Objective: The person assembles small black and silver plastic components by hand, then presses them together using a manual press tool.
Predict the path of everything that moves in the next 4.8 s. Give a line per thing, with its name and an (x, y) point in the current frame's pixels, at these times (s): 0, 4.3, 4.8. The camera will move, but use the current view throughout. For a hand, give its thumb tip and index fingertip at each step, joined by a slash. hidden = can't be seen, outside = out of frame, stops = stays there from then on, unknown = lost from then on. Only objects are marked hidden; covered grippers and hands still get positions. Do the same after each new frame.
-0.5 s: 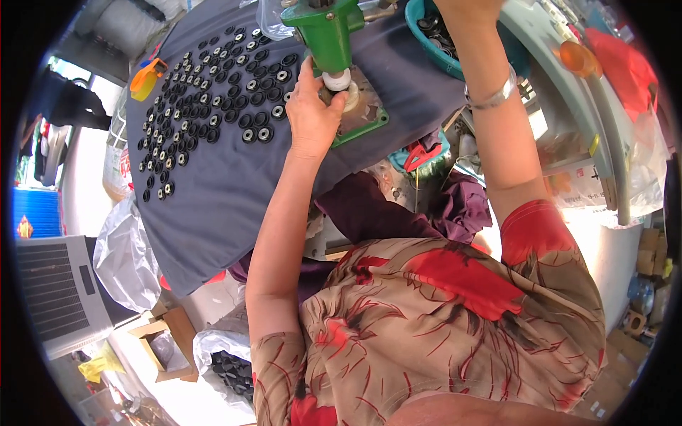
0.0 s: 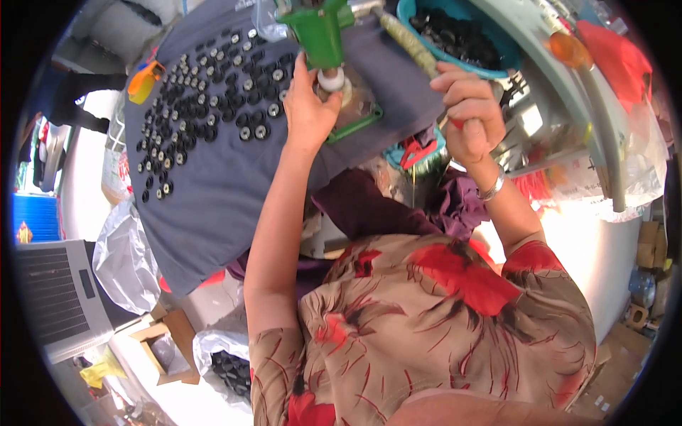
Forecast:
press lever with red grip: (420, 55) hidden outside
left hand: (340, 98)/(304, 59) (260, 129)/(259, 114) (246, 145)/(243, 128)

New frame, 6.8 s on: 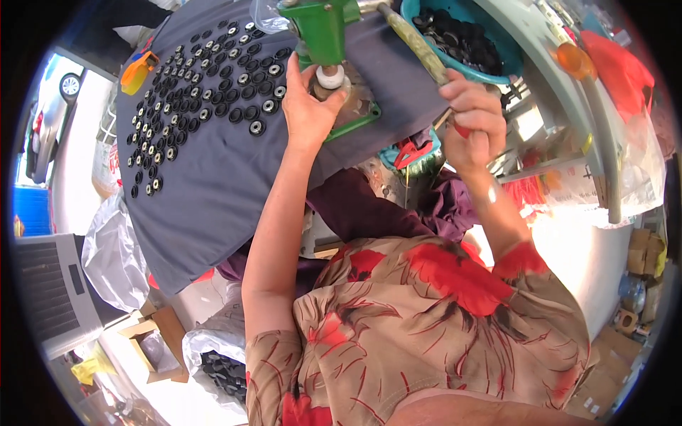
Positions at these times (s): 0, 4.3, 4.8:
press lever with red grip: (426, 55) hidden (431, 10)
left hand: (341, 88)/(295, 55) (334, 91)/(313, 59) (335, 89)/(311, 56)

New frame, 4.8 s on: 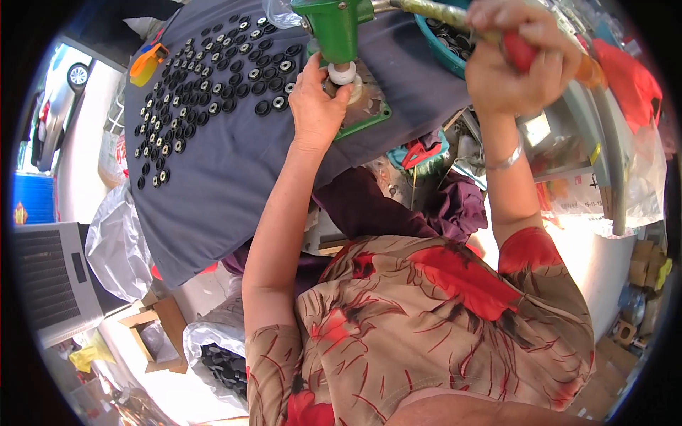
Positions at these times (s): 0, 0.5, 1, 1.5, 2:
press lever with red grip: (452, 16) (450, 51) outside (445, 63) hidden
black round plastic component: (334, 87) (334, 83) (325, 86) (335, 87) (245, 143)
left hand: (348, 88)/(325, 54) (349, 86)/(318, 47) (345, 88)/(304, 51) (351, 87)/(312, 47) (251, 148)/(244, 133)
right hand: (561, 50)/(526, 28) (511, 107)/(485, 90) unknown

